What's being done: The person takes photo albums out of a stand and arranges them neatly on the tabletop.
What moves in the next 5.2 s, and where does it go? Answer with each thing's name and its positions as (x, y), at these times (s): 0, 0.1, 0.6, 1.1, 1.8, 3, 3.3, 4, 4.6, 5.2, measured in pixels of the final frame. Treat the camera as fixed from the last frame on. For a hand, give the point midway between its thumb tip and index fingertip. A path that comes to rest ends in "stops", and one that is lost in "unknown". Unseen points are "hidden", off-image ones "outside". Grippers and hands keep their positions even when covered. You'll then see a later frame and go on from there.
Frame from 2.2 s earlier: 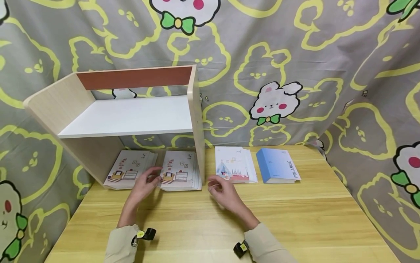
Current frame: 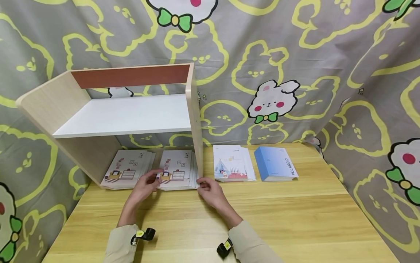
white photo album with room illustration: (177, 169) (177, 169) (176, 169) (176, 170) (176, 171) (168, 169) (165, 169) (161, 169) (159, 168) (156, 167)
left hand: (161, 176) (161, 176) (160, 176) (160, 177) (158, 176) (149, 182) (146, 182) (142, 184) (140, 186) (140, 188)
right hand: (197, 187) (197, 187) (193, 184) (191, 186) (190, 188) (186, 186) (183, 186) stops

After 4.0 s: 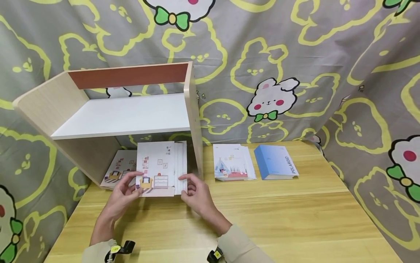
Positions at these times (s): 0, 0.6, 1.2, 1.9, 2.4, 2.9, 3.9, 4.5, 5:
white photo album with room illustration: (161, 169) (158, 169) (156, 167) (157, 165) (159, 160) (162, 157) (170, 149) (178, 148) (188, 148)
left hand: (142, 184) (140, 186) (140, 189) (141, 186) (144, 181) (144, 178) (151, 172) (157, 172) (167, 169)
right hand: (180, 188) (179, 188) (181, 186) (184, 182) (189, 179) (192, 176) (202, 170) (211, 171) (220, 168)

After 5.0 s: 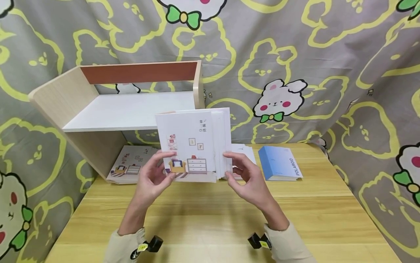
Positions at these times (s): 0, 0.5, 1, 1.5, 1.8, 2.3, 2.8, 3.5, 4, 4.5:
white photo album with room illustration: (195, 145) (204, 146) (216, 150) (222, 153) (225, 156) (232, 161) (239, 164) (246, 168) (252, 172) (258, 175)
left hand: (174, 165) (182, 166) (192, 167) (198, 164) (201, 164) (208, 165) (216, 167) (224, 171) (231, 173) (237, 177)
right hand: (226, 166) (233, 165) (244, 164) (250, 162) (253, 163) (258, 165) (265, 167) (271, 171) (277, 175) (282, 178)

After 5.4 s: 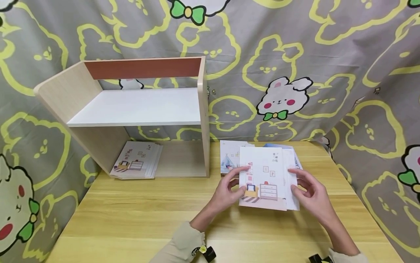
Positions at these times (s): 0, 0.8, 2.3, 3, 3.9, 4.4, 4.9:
white photo album with room illustration: (268, 178) (275, 185) (291, 189) (297, 196) (301, 203) stops
left hand: (248, 180) (256, 186) (274, 191) (280, 199) (285, 205) stops
right hand: (292, 180) (298, 186) (316, 190) (321, 196) (322, 201) stops

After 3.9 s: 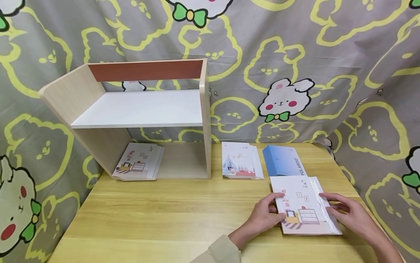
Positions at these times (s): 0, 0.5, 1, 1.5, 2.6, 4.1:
left hand: (287, 207) (287, 206) (287, 206) (287, 205) (284, 206) (243, 178)
right hand: (325, 203) (324, 204) (324, 206) (324, 206) (322, 195) (296, 173)

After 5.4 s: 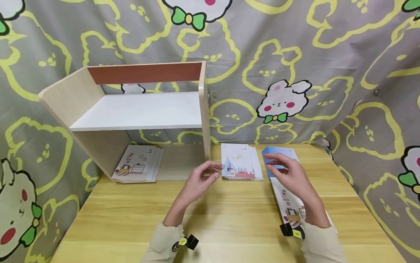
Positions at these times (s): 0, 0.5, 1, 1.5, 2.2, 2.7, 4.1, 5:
left hand: (222, 171) (211, 168) (198, 162) (190, 161) (174, 158) (164, 158) (140, 159) (128, 164)
right hand: (267, 162) (252, 157) (237, 158) (227, 159) (217, 162) (207, 168) (187, 179) (175, 179)

